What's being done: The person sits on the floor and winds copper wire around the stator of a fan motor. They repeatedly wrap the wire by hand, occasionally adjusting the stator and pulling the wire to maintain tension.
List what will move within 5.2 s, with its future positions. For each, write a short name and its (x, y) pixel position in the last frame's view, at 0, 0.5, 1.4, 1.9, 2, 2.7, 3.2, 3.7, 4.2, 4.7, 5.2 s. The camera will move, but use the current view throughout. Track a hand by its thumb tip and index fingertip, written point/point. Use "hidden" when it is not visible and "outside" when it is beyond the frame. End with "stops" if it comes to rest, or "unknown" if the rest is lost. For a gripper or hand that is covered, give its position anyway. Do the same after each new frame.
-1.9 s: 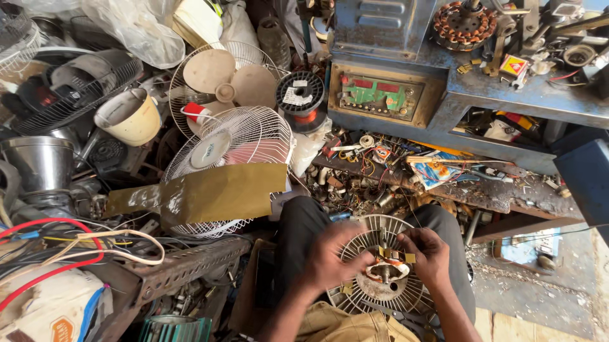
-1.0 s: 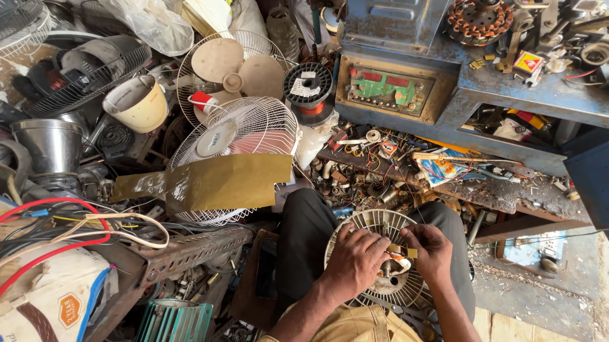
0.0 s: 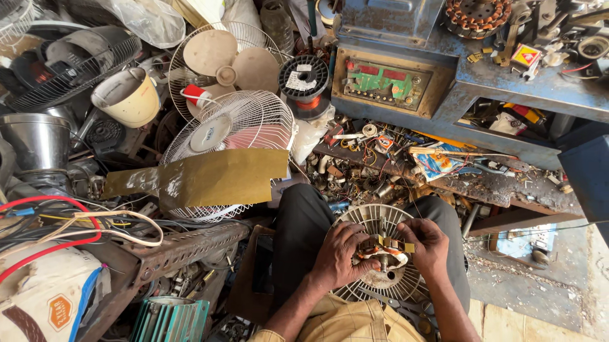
fan motor stator with copper coils: (383, 253) (385, 253) (385, 254) (384, 254) (384, 254) (389, 261) (383, 264) (390, 261) (394, 259) (383, 262) (384, 262)
thin copper wire strand: (415, 203) (416, 206) (416, 208) (416, 207) (416, 207) (447, 234) (404, 215) (414, 209) (431, 271) (394, 284) (405, 219)
left hand: (378, 267)/(365, 235) (378, 268)/(368, 237) (378, 270)/(365, 238) (378, 271)/(366, 237) (379, 270)/(366, 237) (384, 280)/(392, 267) (395, 235)/(388, 232) (384, 270)/(381, 269) (388, 265)/(389, 266) (393, 235)/(391, 237) (410, 235)/(400, 230)
right hand: (400, 222)/(402, 220) (399, 221)/(403, 222) (401, 225)/(403, 224) (399, 224)/(401, 222) (400, 223)/(402, 222) (452, 294)/(455, 294) (404, 213)/(416, 216) (402, 240)/(409, 238) (418, 273)/(425, 272) (409, 290)/(409, 293) (416, 219)/(413, 219)

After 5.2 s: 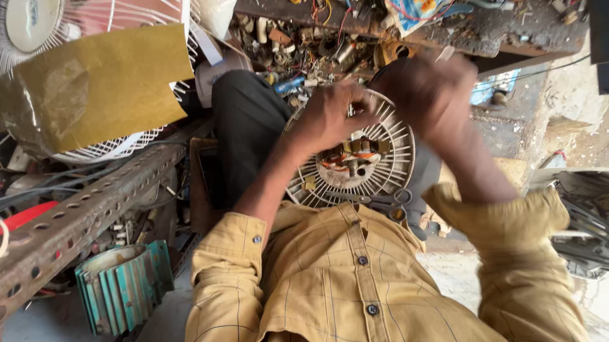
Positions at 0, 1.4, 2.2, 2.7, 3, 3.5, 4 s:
fan motor stator with copper coils: (352, 153) (351, 152) (364, 152) (352, 153) (359, 151) (363, 154) (352, 153)
thin copper wire strand: (375, 97) (362, 178) (392, 164) (361, 175) (379, 76) (398, 138) (363, 179)
left hand: (381, 116)/(369, 112) (357, 122)/(358, 115) (367, 153)/(355, 114) (364, 132)/(364, 127) (354, 172)/(358, 163) (354, 166)/(359, 156) (351, 122)/(352, 117)
right hand: (388, 95)/(384, 95) (386, 184)/(380, 189) (386, 164)/(389, 159) (373, 174)/(370, 174) (380, 120)/(382, 115) (391, 148)/(397, 144) (372, 187)/(383, 193)

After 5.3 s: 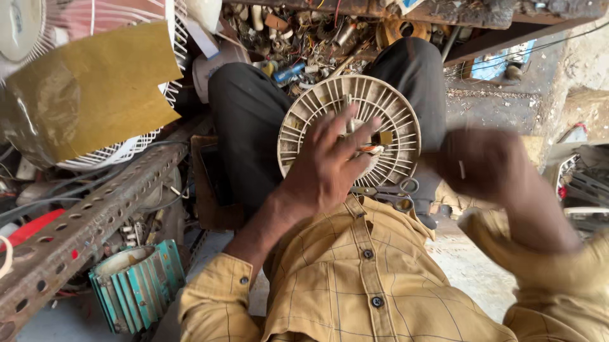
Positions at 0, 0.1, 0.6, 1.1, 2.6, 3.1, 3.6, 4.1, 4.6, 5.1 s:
fan motor stator with copper coils: (366, 145) (365, 144) (359, 145) (351, 144) (357, 143) (356, 145) (363, 142) (364, 146) (356, 145) (348, 146)
thin copper wire strand: (414, 154) (389, 108) (372, 173) (363, 110) (363, 165) (370, 72) (391, 55) (401, 116) (368, 179) (362, 124)
left hand: (364, 161)/(362, 158) (362, 162)/(354, 160) (357, 107)/(359, 104) (362, 111)/(358, 107) (366, 122)/(366, 117) (374, 104)/(357, 101) (353, 153)/(352, 149) (363, 160)/(364, 151) (366, 113)/(369, 105) (360, 118)/(360, 115)
right hand: (410, 167)/(423, 168) (393, 118)/(400, 114) (386, 186)/(378, 176) (362, 118)/(376, 120) (383, 145)/(374, 149) (380, 84)/(382, 84) (384, 95)/(386, 89) (398, 126)/(405, 125) (385, 185)/(376, 180) (372, 128)/(378, 129)

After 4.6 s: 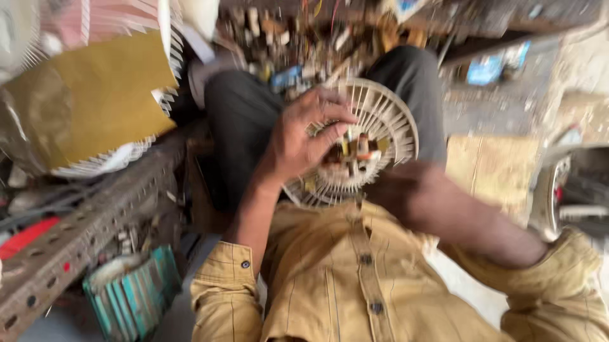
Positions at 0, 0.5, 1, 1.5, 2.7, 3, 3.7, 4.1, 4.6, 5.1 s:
fan motor stator with copper coils: (353, 152) (345, 152) (353, 150) (359, 149) (354, 152) (359, 149) (353, 147) (359, 146) (357, 137) (361, 125)
thin copper wire strand: (365, 185) (359, 129) (370, 78) (389, 61) (374, 171) (381, 62) (363, 79) (383, 166) (383, 87) (368, 77)
left hand: (363, 120)/(365, 112) (356, 124)/(356, 121) (362, 103)/(356, 99) (349, 155)/(353, 159) (359, 115)/(364, 108) (337, 135)/(337, 134) (344, 107)/(344, 106) (353, 164)/(359, 160) (365, 158)/(385, 136) (371, 134)/(372, 129)
right hand: (382, 191)/(373, 186) (369, 134)/(374, 135) (382, 89)/(381, 86) (373, 103)/(378, 97) (382, 172)/(381, 176) (371, 103)/(375, 96) (367, 88)/(371, 85) (392, 179)/(384, 174) (363, 126)/(360, 109) (354, 91)/(348, 81)

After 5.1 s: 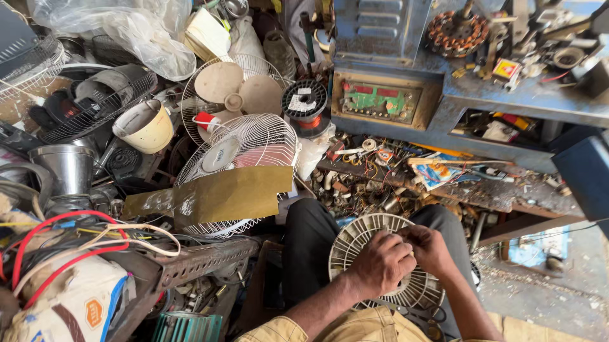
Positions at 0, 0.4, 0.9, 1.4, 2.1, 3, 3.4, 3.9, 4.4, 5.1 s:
fan motor stator with copper coils: (400, 258) (396, 255) (393, 253) (388, 261) (390, 262) (392, 262) (389, 265) (389, 265) (393, 260) (397, 260)
thin copper wire strand: (407, 224) (404, 225) (402, 222) (397, 226) (400, 226) (400, 227) (395, 232) (399, 232) (402, 231) (408, 233)
left hand: (407, 265)/(408, 261) (391, 253)/(388, 242) (396, 260)/(388, 240) (361, 229)/(354, 214) (359, 225)/(357, 221) (358, 222)/(360, 221) (353, 222)/(359, 223) (320, 209)/(301, 187) (399, 259)/(394, 249) (389, 263)/(389, 253)

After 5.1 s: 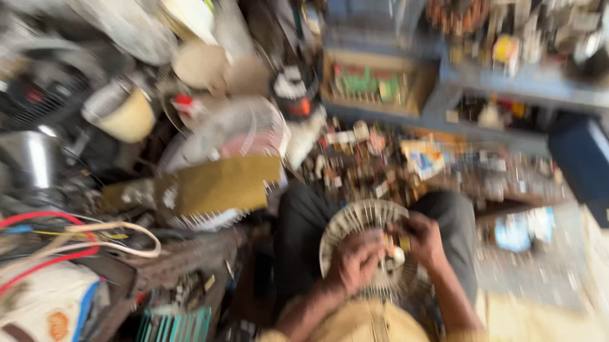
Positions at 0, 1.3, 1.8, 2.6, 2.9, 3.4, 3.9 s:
fan motor stator with copper coils: (388, 248) (377, 261) (384, 255) (380, 261) (391, 256) (381, 262) (393, 253)
thin copper wire strand: (400, 220) (395, 235) (398, 214) (399, 214) (429, 215) (396, 281) (417, 206)
left hand: (381, 251)/(380, 242) (401, 250)/(385, 235) (372, 230)/(373, 228) (399, 232)/(392, 224) (385, 270)/(394, 263) (394, 250)/(397, 243) (381, 263)/(381, 255)
right hand: (385, 223)/(388, 222) (399, 241)/(397, 241) (403, 220)/(407, 219) (410, 226)/(408, 224) (421, 274)/(425, 275) (407, 283)/(404, 284) (404, 229)/(406, 223)

